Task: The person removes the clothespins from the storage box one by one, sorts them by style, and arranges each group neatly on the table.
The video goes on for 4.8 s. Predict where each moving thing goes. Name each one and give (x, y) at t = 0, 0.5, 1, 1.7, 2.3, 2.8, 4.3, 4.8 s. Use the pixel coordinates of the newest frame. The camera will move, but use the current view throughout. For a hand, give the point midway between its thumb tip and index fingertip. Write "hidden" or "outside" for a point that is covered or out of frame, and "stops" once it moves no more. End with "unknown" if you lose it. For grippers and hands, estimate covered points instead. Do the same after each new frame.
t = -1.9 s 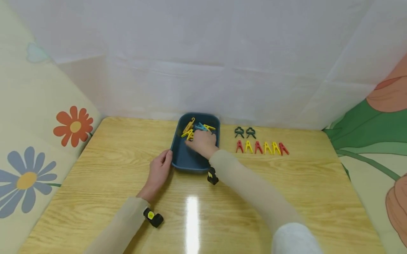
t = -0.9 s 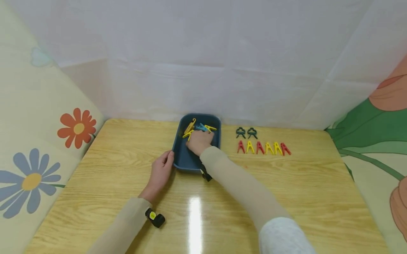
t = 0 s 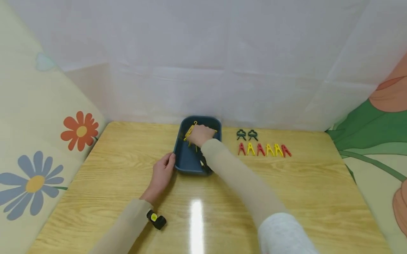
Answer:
golden yellow long-tailed clothespin: (193, 144) hidden hidden hidden (194, 133) (203, 126) (244, 168) (244, 168)
right hand: (178, 137) (177, 140) (178, 140) (182, 141) (185, 138) (194, 133) (231, 171) (230, 171)

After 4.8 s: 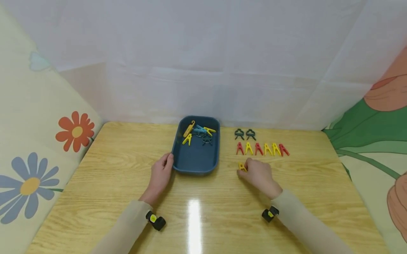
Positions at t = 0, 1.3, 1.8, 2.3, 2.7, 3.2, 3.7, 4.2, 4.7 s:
right hand: (229, 170) (211, 141) (190, 136) (189, 132) (189, 132) (188, 132) (188, 132) (188, 135) (188, 137)

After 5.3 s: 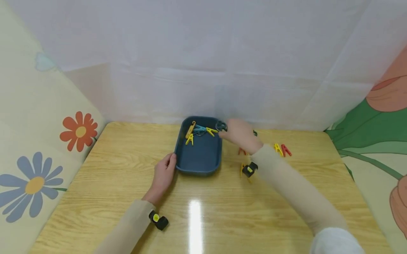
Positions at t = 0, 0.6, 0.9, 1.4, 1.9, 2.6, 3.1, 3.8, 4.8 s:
dark green clover-shaped clip: (221, 127) (255, 128) (264, 131) (264, 135) stops
right hand: (211, 136) (243, 136) (250, 139) (251, 141) (252, 141) (248, 138) (220, 128) (200, 132) (200, 133)

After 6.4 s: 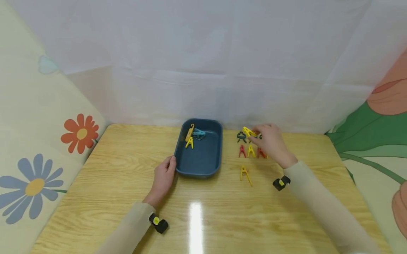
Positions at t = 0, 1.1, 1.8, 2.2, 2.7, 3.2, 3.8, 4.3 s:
bright yellow clothespin: (249, 133) (292, 147) (295, 151) stops
right hand: (236, 135) (277, 148) (281, 153) (281, 153) (279, 147) (252, 138) (216, 126) (187, 125)

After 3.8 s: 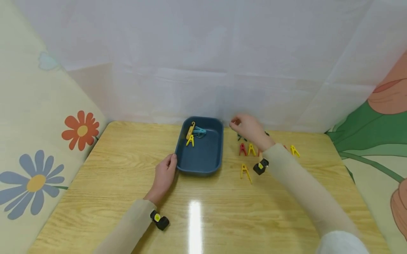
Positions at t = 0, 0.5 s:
right hand: (217, 124) (187, 123)

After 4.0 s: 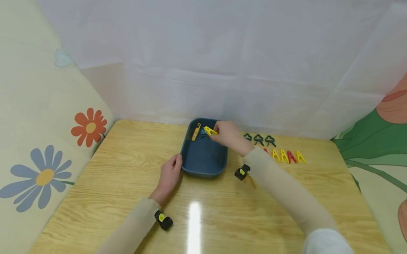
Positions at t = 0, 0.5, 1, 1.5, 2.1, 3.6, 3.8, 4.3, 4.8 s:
bright yellow clothespin: (211, 132) (233, 132) (259, 137) (281, 143) (299, 150) (309, 156) stops
right hand: (200, 135) (221, 136) (247, 139) (267, 145) (286, 151) (297, 159) (297, 159) (288, 147) (260, 134)

